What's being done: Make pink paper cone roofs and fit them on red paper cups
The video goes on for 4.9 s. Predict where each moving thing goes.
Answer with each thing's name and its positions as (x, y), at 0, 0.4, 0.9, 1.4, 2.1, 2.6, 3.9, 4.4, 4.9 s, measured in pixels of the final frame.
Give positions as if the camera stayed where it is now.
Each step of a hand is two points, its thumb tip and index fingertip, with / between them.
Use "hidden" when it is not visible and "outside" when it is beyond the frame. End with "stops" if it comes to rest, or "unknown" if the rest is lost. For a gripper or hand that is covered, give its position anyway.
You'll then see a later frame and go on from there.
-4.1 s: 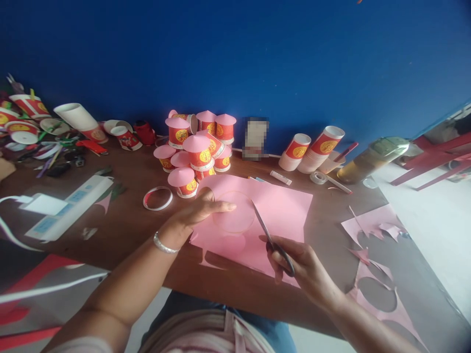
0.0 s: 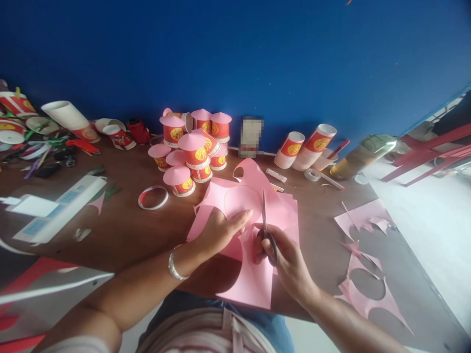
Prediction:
pink paper sheet with curved cutouts: (255, 263) (255, 263) (254, 264) (253, 267) (255, 273) (257, 275) (270, 272) (264, 270) (269, 272)
left hand: (254, 211)/(237, 233) (253, 212)/(237, 233) (254, 213)/(237, 235) (252, 213)/(237, 234) (253, 210)/(235, 230) (248, 207)/(231, 227) (242, 201)/(230, 204) (245, 203)/(233, 207) (242, 199)/(231, 197)

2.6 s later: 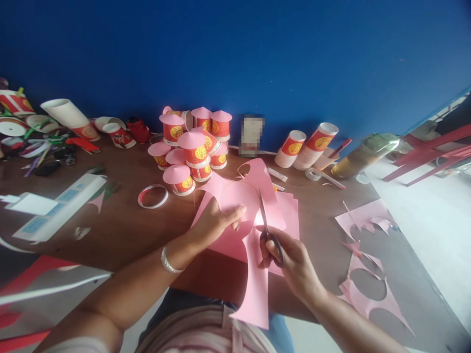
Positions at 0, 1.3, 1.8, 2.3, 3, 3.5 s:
pink paper sheet with curved cutouts: (257, 275) (270, 272) (264, 270) (269, 272) (276, 277) (277, 277)
left hand: (248, 206)/(231, 227) (242, 200)/(230, 203) (245, 202)/(233, 206) (242, 198)/(231, 196) (243, 200)/(237, 193) (241, 200)/(237, 191)

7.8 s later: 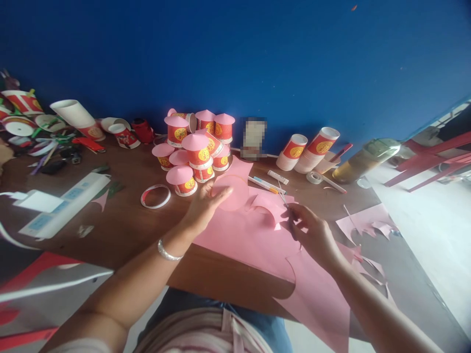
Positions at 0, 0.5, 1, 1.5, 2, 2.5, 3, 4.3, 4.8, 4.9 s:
black-handled scissors: (288, 211) (262, 224) (262, 222) (262, 222) (262, 221) (263, 222) (263, 220) (264, 223) stops
pink paper circle: (231, 193) (237, 202) (240, 206) (240, 207) (240, 207) (241, 207) (241, 207) hidden (237, 204) (237, 204)
left hand: (234, 187)/(235, 178) (241, 195)/(240, 191) (247, 203)/(244, 200) stops
right hand: (283, 220)/(282, 211) (254, 228)/(249, 220) (256, 227)/(256, 236) (255, 227)/(256, 237) (255, 227)/(256, 237) (255, 227)/(256, 237) (257, 226)/(257, 238) (260, 228)/(251, 224) stops

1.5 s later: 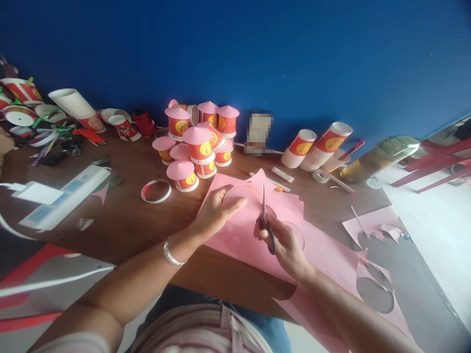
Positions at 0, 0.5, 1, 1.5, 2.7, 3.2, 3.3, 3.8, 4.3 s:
right hand: (258, 227)/(258, 237) (258, 227)/(259, 237) (258, 227)/(259, 236) (260, 225)/(259, 237) (263, 228)/(253, 223) stops

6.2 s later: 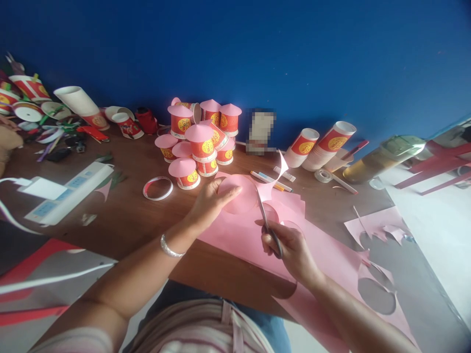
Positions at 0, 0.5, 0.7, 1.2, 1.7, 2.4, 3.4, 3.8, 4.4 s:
thin pointed pink paper trimming: (271, 184) (279, 186) (282, 184) (280, 188) (284, 193) (281, 210) (271, 197) (273, 198) (266, 200)

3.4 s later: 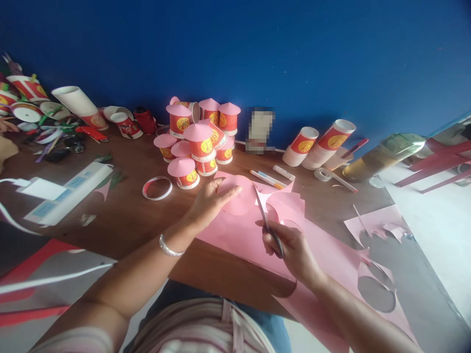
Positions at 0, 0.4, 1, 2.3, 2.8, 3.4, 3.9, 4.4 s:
black-handled scissors: (268, 227) (268, 226) (267, 227) (268, 226) (269, 225) (333, 200) (284, 209) (271, 221)
pink paper circle: (238, 195) (239, 197) (237, 195) (237, 198) (237, 196) (238, 196) (240, 200) (243, 206)
thin pointed pink paper trimming: (271, 196) (273, 197) (265, 199) (270, 209) (273, 210) (309, 217) (348, 225) (348, 225)
left hand: (244, 187)/(238, 194) (244, 191)/(239, 196) (242, 187)/(235, 194) (243, 190)/(239, 195) (243, 188)/(239, 190) (243, 190)/(238, 193) (247, 194)/(241, 198) (252, 199)/(240, 205)
right hand: (264, 231)/(255, 226) (262, 232)/(254, 225) (263, 231)/(254, 226) (263, 230)/(254, 226) (266, 229)/(257, 227) (323, 203)/(321, 192) (281, 215)/(276, 204) (265, 230)/(259, 213)

